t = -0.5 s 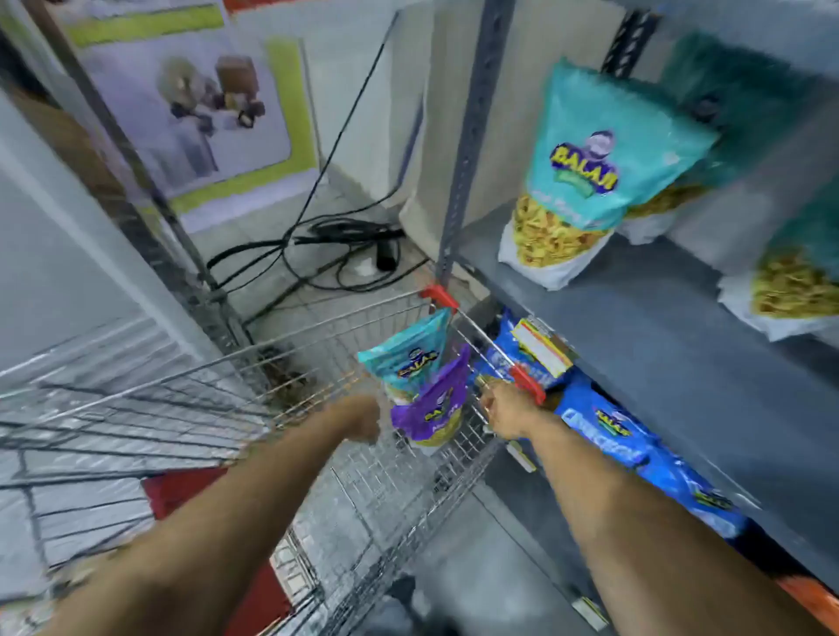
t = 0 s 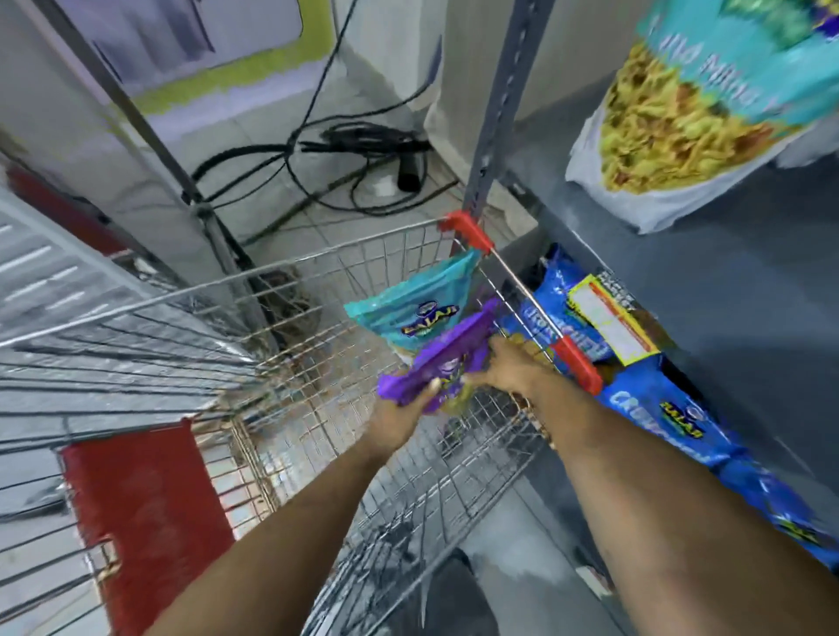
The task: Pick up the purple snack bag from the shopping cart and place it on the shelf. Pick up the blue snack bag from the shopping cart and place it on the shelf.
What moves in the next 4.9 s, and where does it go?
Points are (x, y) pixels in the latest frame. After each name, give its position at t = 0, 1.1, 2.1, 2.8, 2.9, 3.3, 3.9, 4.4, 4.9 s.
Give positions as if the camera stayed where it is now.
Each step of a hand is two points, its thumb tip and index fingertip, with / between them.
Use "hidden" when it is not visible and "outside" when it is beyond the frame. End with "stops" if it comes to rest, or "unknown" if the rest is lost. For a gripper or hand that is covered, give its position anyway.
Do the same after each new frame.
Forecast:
purple Balaji Aloo Sev bag: (446, 363) outside outside stops
teal Balaji Khatta Mitha bag: (419, 312) (419, 312) (419, 312) (414, 310) (413, 304) (399, 312) outside outside outside
left hand: (432, 394)/(434, 372) outside outside (398, 350)/(372, 327) (398, 327)/(393, 310) (368, 249)/(370, 274) outside outside (688, 228)/(607, 154)
right hand: (462, 384)/(470, 372) outside outside (446, 310)/(459, 290) (440, 301)/(446, 280) (435, 256)/(437, 263) outside outside outside

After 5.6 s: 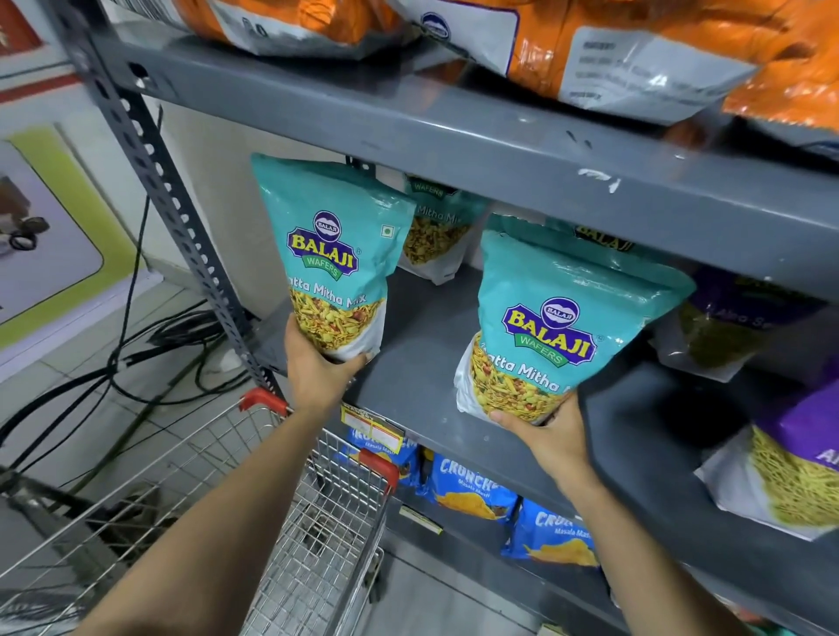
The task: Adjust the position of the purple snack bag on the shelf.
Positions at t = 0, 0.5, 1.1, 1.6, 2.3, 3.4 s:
purple Balaji Aloo Sev bag: (789, 459) (789, 459) (789, 459) (772, 427) (721, 413) (726, 397)
left hand: (373, 351)/(306, 308) (374, 363)/(290, 327) (698, 528)/(661, 469) (807, 529)/(750, 444) (760, 527)/(701, 444) (765, 526)/(686, 420)
right hand: (491, 416)/(539, 372) (493, 418)/(544, 368) outside outside outside outside

